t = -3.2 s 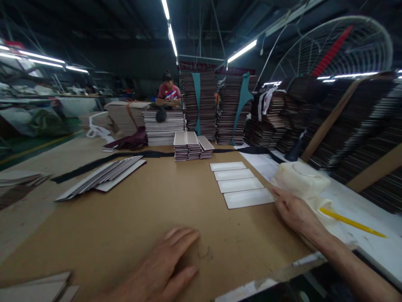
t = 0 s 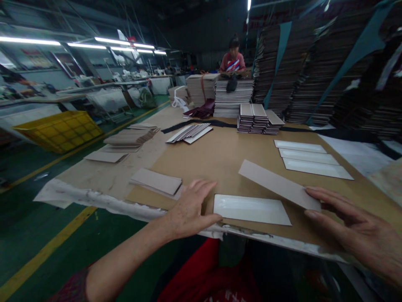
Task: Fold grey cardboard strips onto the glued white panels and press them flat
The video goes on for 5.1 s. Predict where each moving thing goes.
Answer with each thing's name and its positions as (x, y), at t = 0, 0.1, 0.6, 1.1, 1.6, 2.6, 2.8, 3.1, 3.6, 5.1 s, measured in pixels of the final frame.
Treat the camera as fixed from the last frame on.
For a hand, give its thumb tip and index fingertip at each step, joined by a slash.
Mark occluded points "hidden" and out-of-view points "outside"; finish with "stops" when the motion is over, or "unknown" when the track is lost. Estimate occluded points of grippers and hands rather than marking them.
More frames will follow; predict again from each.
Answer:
glued white panel: (251, 209) (251, 209) (251, 209) (251, 209) (249, 209) (248, 207) (248, 207) (247, 206) (244, 206) (296, 112)
grey cardboard strip: (278, 185) (270, 192) (251, 207) (251, 207) (249, 207) (248, 206) (249, 206) (247, 205) (244, 205) (297, 111)
left hand: (219, 215)/(219, 185) (218, 217)/(219, 190) (219, 215)/(220, 191) (221, 213)/(221, 192) (220, 209)/(223, 196) stops
right hand: (306, 210)/(303, 192) (300, 215)/(295, 197) (282, 224)/(275, 206) (280, 222)/(273, 205) (279, 222)/(271, 205) (280, 220)/(268, 203) (280, 221)/(269, 203) (281, 218)/(268, 203) (277, 221)/(267, 208) (303, 121)/(299, 118)

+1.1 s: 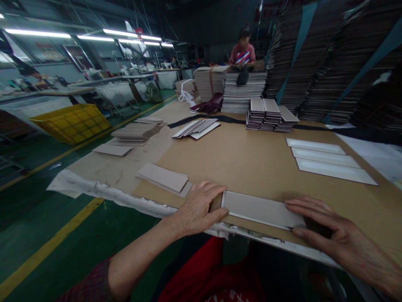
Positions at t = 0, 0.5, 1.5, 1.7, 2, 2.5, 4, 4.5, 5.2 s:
glued white panel: (260, 211) (258, 211) (258, 209) (258, 209) (257, 207) (253, 207) (316, 108) (285, 109) (288, 112)
grey cardboard strip: (261, 209) (259, 208) (259, 207) (259, 207) (258, 206) (254, 206) (316, 107) (285, 108) (288, 111)
left hand: (228, 213)/(229, 191) (227, 209)/(231, 195) stops
right hand: (293, 227)/(285, 208) (291, 227)/(282, 207) (292, 225)/(280, 206) (293, 225)/(280, 206) (293, 223)/(279, 205) (290, 226)/(278, 210) (323, 117)/(318, 115) (286, 123)/(289, 117) (367, 180)/(363, 164)

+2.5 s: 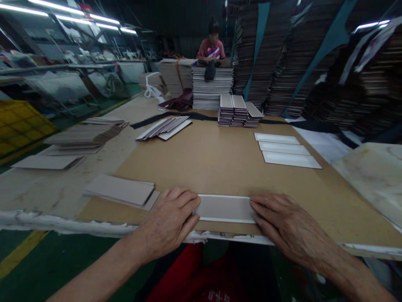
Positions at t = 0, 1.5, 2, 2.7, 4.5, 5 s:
glued white panel: (225, 209) (275, 105) (251, 106) (254, 109) stops
glued white panel: (291, 159) (291, 159) (291, 159) (292, 156) (232, 221) (232, 221)
grey cardboard strip: (225, 208) (275, 104) (252, 105) (254, 108) stops
grey cardboard strip: (119, 189) (119, 189) (119, 189) (119, 189) (139, 189) (197, 217)
right hand: (259, 220)/(249, 207) (281, 113)/(277, 111) (253, 119)/(256, 114) (316, 166)/(312, 152) unknown

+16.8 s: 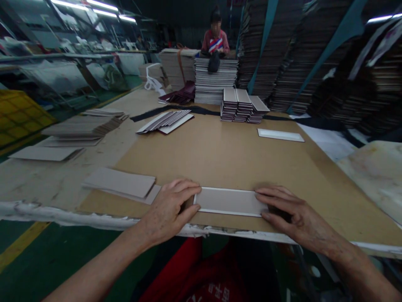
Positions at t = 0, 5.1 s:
glued white panel: (229, 202) (256, 100)
grey cardboard strip: (229, 201) (256, 100)
grey cardboard strip: (119, 181) (132, 187)
left hand: (197, 205)/(203, 192) (122, 195)/(136, 181)

